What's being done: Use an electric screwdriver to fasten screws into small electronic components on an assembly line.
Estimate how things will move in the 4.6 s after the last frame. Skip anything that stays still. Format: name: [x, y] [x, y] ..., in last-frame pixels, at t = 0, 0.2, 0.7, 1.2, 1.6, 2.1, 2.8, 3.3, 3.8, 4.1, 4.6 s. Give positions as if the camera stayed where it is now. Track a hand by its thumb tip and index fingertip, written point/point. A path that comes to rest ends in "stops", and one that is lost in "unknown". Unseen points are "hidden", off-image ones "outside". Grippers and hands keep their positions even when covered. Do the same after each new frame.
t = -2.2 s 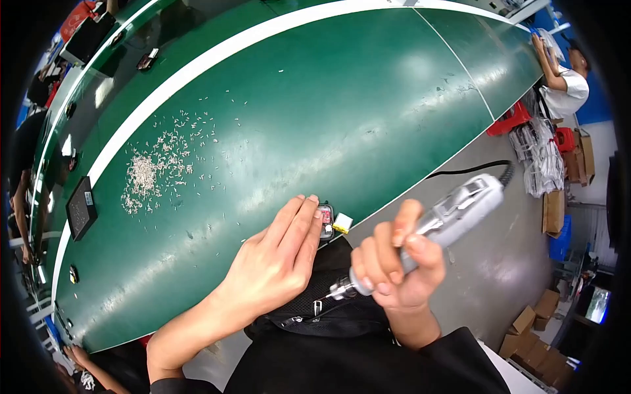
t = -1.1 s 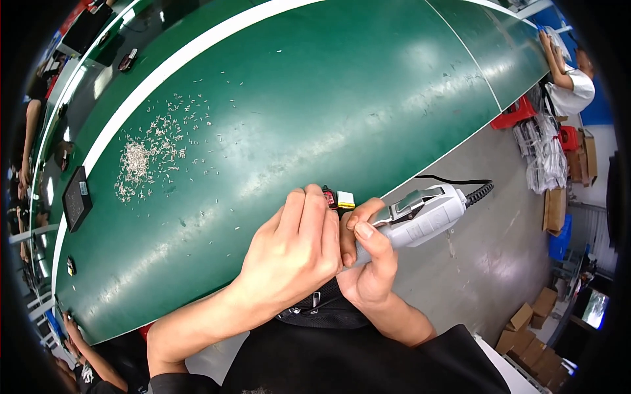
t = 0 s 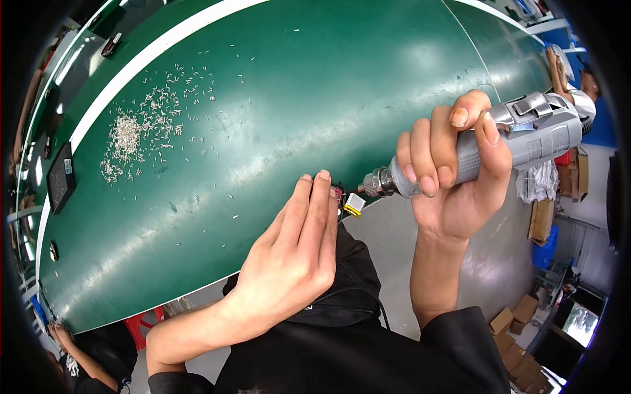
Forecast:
grey electric screwdriver: [478, 153] [466, 145] [469, 157] [471, 156] [480, 175] [434, 152] [433, 155] [432, 159] [411, 191] [415, 238] [410, 270]
small black electronic component with battery: [342, 201] [343, 201] [342, 202] [336, 201] [226, 229] [52, 252] stops
tiny silver screw: hidden hidden hidden hidden hidden hidden hidden [93, 168] [184, 232] [249, 282] [238, 305]
left hand: [310, 233]/[321, 194] [310, 232]/[321, 195] [311, 228]/[320, 195] [311, 223]/[318, 197] [209, 260]/[207, 236] [113, 204]/[98, 188] [100, 168]/[96, 169] [94, 176]/[91, 171] [181, 244]/[178, 227] [236, 289]/[241, 278] [249, 288]/[252, 281]
right hand: [491, 122]/[462, 126] [477, 115]/[447, 119] [457, 143]/[416, 148] [416, 189]/[395, 172] [537, 181]/[513, 174] [452, 131]/[445, 136] [453, 134]/[445, 139] [452, 137]/[443, 140] [440, 151]/[422, 160] [488, 184]/[469, 196] [491, 229]/[467, 240]

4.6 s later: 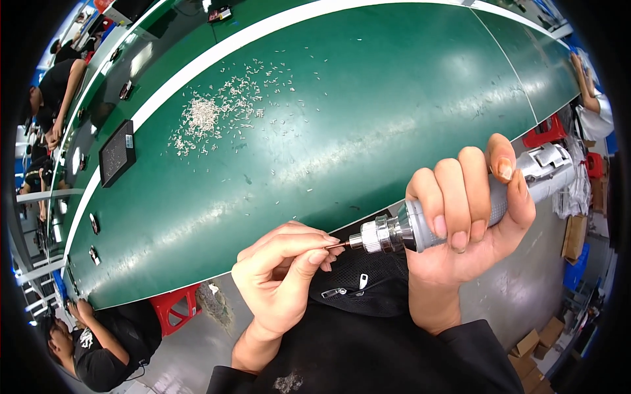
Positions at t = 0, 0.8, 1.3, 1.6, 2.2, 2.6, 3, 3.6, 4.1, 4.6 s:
grey electric screwdriver: [471, 205] [459, 153] [461, 155] [452, 147] [469, 163] [478, 188] [454, 197] [450, 196] [535, 170] [503, 123]
small black electronic component with battery: [82, 163] [82, 163] [78, 168] [73, 177] [337, 149] [395, 161] [398, 167] [400, 172] [402, 180] [400, 182]
left hand: [325, 246]/[329, 240] [86, 177]/[88, 172] [86, 172]/[77, 172] [79, 184]/[73, 180] [318, 182]/[357, 155] [369, 176]/[396, 153] [377, 178]/[389, 155] [374, 185]/[389, 163] [380, 197]/[398, 169] [371, 201]/[388, 171]
right hand: [523, 171]/[507, 174] [478, 127]/[472, 133] [475, 137]/[469, 138] [468, 134]/[460, 138] [469, 148]/[463, 152] [475, 176]/[469, 180] [436, 185]/[429, 190] [432, 188]/[426, 192] [555, 161]/[537, 155] [513, 101]/[490, 102]

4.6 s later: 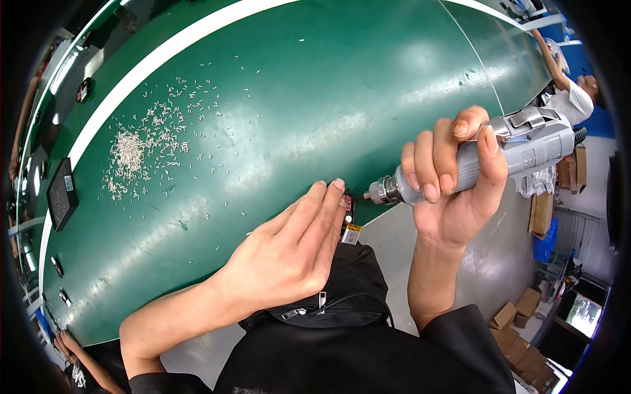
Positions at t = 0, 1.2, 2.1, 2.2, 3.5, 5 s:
grey electric screwdriver: [478, 160] [492, 162] [437, 165] [437, 164] [440, 172] [400, 241]
tiny silver screw: hidden hidden hidden hidden [106, 191] [266, 301]
left hand: [316, 234]/[333, 203] [322, 230]/[334, 198] [104, 212]/[93, 198] [104, 207]/[95, 195] [107, 205]/[104, 196] [266, 292]/[266, 277]
right hand: [493, 131]/[464, 133] [418, 198]/[415, 177] [455, 142]/[447, 148] [455, 143]/[447, 149] [457, 148]/[450, 152] [458, 197]/[445, 214]

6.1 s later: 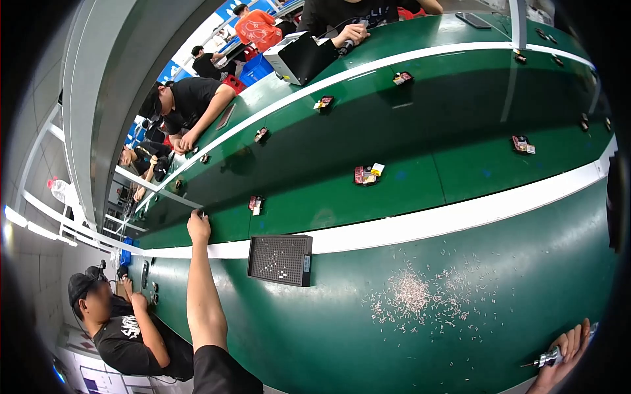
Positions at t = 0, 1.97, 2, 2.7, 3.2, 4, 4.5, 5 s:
grey electric screwdriver: [567, 348] hidden hidden hidden [538, 386] hidden hidden hidden
small black electronic component with battery: [201, 213] hidden hidden hidden hidden [552, 378] [540, 374] [541, 377]
left hand: [206, 217]/[198, 211] [180, 215]/[174, 198] [180, 215]/[174, 198] [497, 364]/[530, 346] [503, 378]/[523, 365] [493, 384]/[511, 368] [489, 386]/[512, 369] [489, 391]/[511, 371]

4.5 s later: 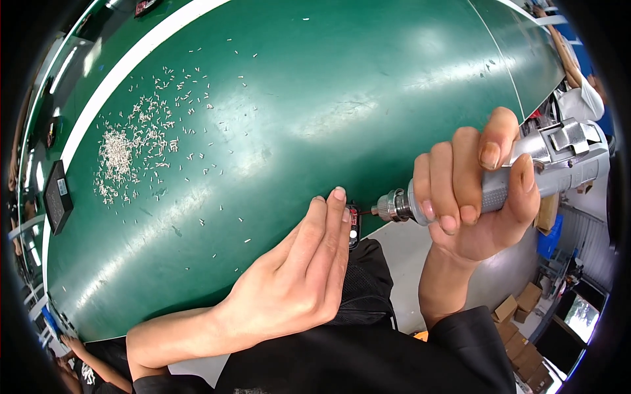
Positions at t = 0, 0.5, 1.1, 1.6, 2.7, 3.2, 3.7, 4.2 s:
grey electric screwdriver: [498, 180] [521, 184] [527, 217] [536, 234] [520, 216] [501, 214] [517, 212] [523, 253]
small black electronic component with battery: [353, 223] [351, 225] [348, 230] [336, 223] [341, 227] [341, 229] [342, 228] [346, 229]
left hand: [311, 249]/[333, 215] [314, 256]/[332, 218] [319, 247]/[340, 212] [321, 246]/[347, 230] [303, 240]/[335, 216] [310, 238]/[336, 216] [317, 242]/[330, 215] [320, 241]/[335, 217]
right hand: [532, 161]/[494, 165] [485, 208]/[458, 189] [418, 268]/[429, 243] [525, 234]/[512, 230] [518, 208]/[498, 206] [508, 207]/[485, 204] [397, 222]/[415, 219] [401, 270]/[416, 251]

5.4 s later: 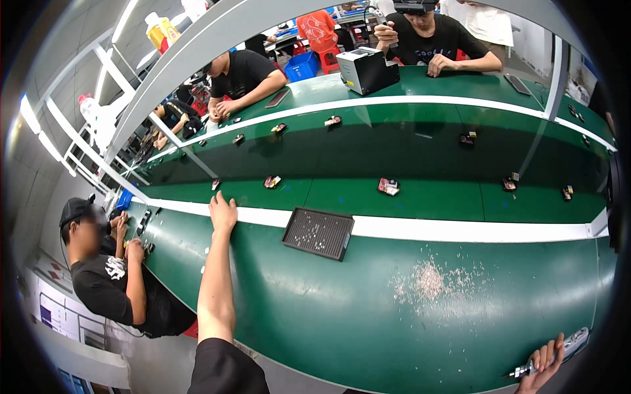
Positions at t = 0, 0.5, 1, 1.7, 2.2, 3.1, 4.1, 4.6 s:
small black electronic component with battery: [272, 181] [272, 181] [272, 181] [328, 173] hidden hidden hidden [596, 280]
small black electronic component with battery: [388, 186] [388, 186] [388, 186] [388, 186] [346, 181] hidden [588, 263] [591, 267]
left hand: [232, 200]/[218, 191] [217, 183]/[211, 173] [238, 175]/[238, 172] [322, 159]/[322, 156] [329, 169]/[328, 159] [324, 173]/[327, 163] [576, 279]/[588, 268] [473, 286]/[488, 269]

